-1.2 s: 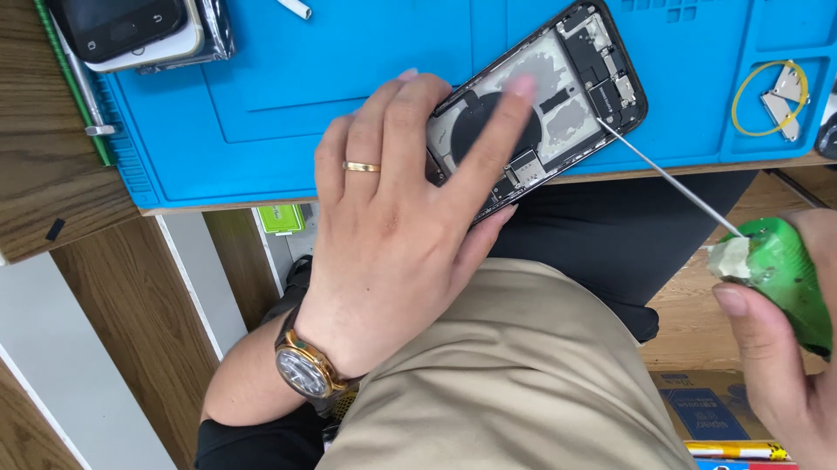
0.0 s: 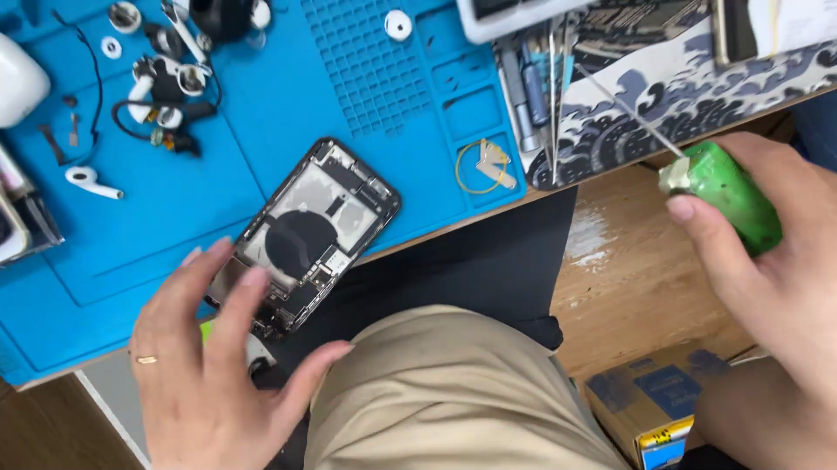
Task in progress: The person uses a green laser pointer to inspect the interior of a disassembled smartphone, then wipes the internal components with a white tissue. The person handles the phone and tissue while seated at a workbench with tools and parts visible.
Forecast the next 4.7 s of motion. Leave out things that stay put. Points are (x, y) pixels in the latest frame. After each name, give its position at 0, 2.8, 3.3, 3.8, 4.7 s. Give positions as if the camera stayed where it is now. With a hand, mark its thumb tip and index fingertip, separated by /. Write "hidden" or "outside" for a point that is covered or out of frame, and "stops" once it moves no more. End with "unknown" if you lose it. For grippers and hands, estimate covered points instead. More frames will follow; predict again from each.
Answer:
green rotary tool with metal rod: (726, 196) hidden hidden (396, 72) (396, 72)
clear glass pump bottle: hidden outside hidden hidden (740, 66)
white tissue: hidden hidden hidden (481, 258) outside
left hand: (348, 342)/(263, 277) outside unknown

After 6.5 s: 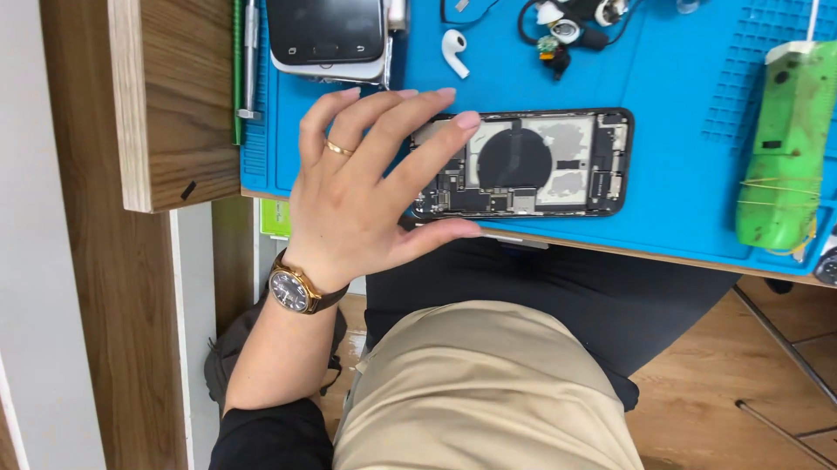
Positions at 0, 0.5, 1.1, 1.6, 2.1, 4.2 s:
disassembled smartphone: (519, 163) (511, 159) (502, 158) (507, 163) stops
white tissue: hidden (621, 177) (581, 151) (588, 151) (574, 152) hidden
left hand: (483, 229)/(469, 118) (462, 203)/(458, 107) (450, 180)/(454, 112) (455, 183)/(459, 117) (460, 186)/(461, 123) (454, 173)/(460, 119)

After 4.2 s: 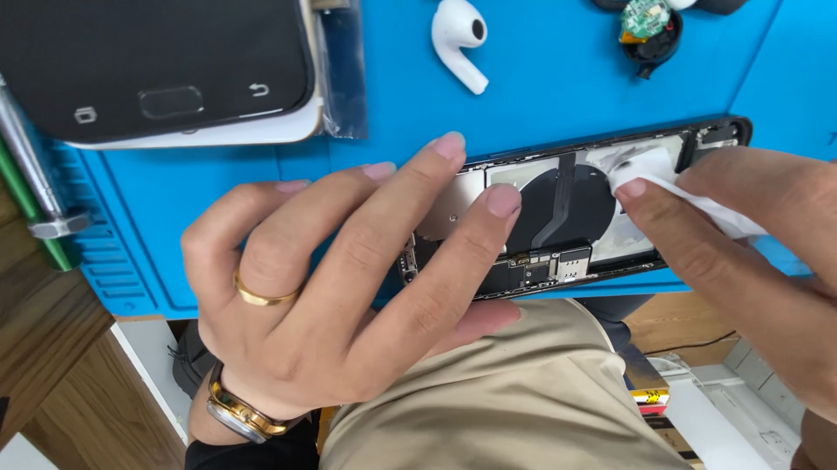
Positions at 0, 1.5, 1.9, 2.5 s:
disassembled smartphone: (565, 211) (528, 248) (529, 250) (537, 236)
white tissue: hidden hidden (676, 165) (659, 175)
left hand: (514, 321)/(501, 187) (487, 339)/(494, 207) (485, 346)/(489, 206) (495, 337)/(492, 195)

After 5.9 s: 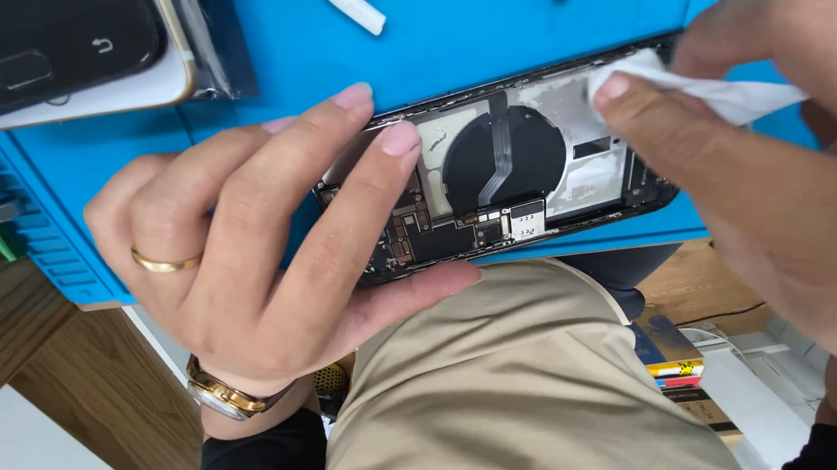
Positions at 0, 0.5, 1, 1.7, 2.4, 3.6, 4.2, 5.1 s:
disassembled smartphone: (497, 163) (495, 189) (523, 213) (523, 213) (523, 213) (523, 213) (523, 213) (512, 199)
white tissue: hidden hidden hidden outside outside outside outside (678, 162)
left hand: (470, 279)/(403, 138) (487, 298)/(393, 148) (532, 373)/(423, 194) outside/(733, 414) (702, 450)/(700, 425) outside/(742, 465) (669, 454)/(649, 456) (479, 351)/(381, 192)

